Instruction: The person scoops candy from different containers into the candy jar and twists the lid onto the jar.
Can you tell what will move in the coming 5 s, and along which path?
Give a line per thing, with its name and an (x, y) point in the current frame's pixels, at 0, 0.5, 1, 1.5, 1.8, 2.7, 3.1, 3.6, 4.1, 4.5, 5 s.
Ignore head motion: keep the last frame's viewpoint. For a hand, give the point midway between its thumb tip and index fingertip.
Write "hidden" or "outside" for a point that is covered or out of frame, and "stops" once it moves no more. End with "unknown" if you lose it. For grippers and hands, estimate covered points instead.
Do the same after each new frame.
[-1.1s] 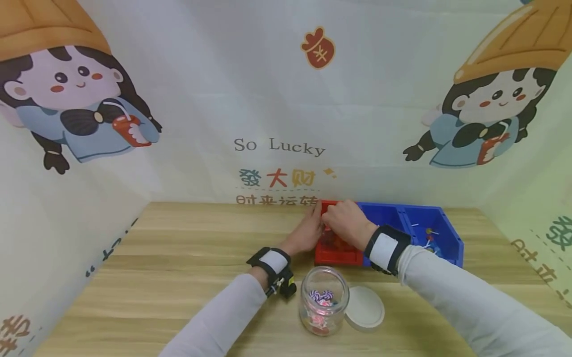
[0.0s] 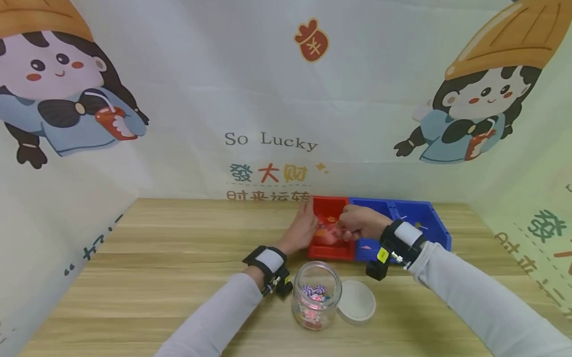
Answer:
pink plastic scoop: (332, 234) (323, 223) (325, 221) (334, 226) (344, 224) (345, 247) (344, 263) (343, 270) stops
left hand: (305, 204) (305, 204) (304, 205) (290, 202) (286, 218) (307, 276) stops
right hand: (327, 225) (313, 219) (315, 226) (328, 232) (340, 233) (356, 243) (355, 257) (351, 264) (349, 265) stops

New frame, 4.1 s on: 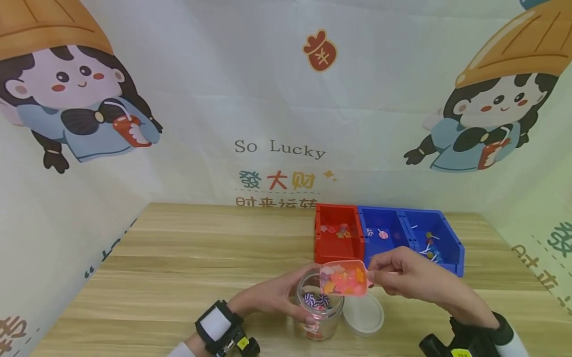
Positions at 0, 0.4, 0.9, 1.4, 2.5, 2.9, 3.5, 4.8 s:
pink plastic scoop: (350, 278) (350, 279) (350, 280) (351, 281) (353, 281) (352, 284) (349, 286) (367, 245)
right hand: (357, 274) (355, 276) (355, 277) (356, 278) (353, 278) (352, 279) (347, 287) (373, 255)

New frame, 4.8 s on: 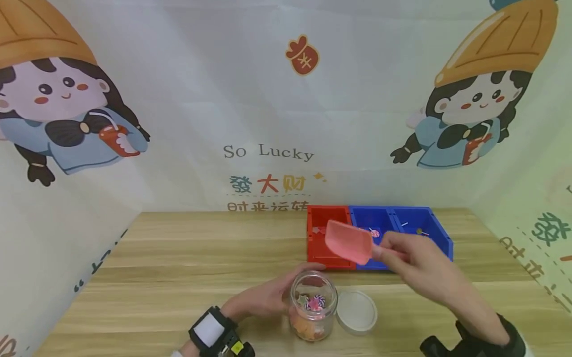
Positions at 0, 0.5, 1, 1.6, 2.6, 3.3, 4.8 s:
pink plastic scoop: (355, 244) (408, 219) (424, 234) (423, 246) (419, 250) stops
clear candy jar: (313, 306) (313, 306) (313, 306) (313, 306) (313, 306) (312, 308) (305, 335)
white round jar lid: (357, 310) (357, 310) (357, 310) (357, 310) (357, 310) (352, 313) (313, 330)
left hand: (307, 275) (287, 231) (300, 214) (306, 214) (281, 226) (302, 288) (308, 325)
right hand: (362, 253) (405, 230) (414, 244) (412, 254) (374, 261) (326, 312) (285, 352)

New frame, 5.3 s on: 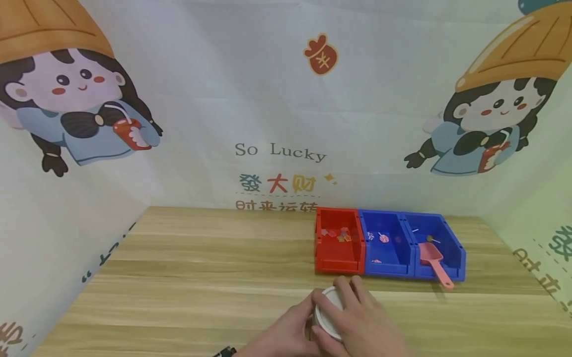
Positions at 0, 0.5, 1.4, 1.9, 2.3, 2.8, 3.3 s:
clear candy jar: (324, 323) (314, 342) (324, 323) (311, 344) (304, 352) (317, 336) hidden
white round jar lid: (337, 311) (326, 338) (340, 310) (322, 340) (311, 351) (328, 331) hidden
left hand: (329, 306) (320, 326) (331, 303) (320, 328) (311, 348) (321, 319) unknown
right hand: (299, 305) (293, 345) (305, 298) (292, 343) (284, 350) (291, 325) unknown

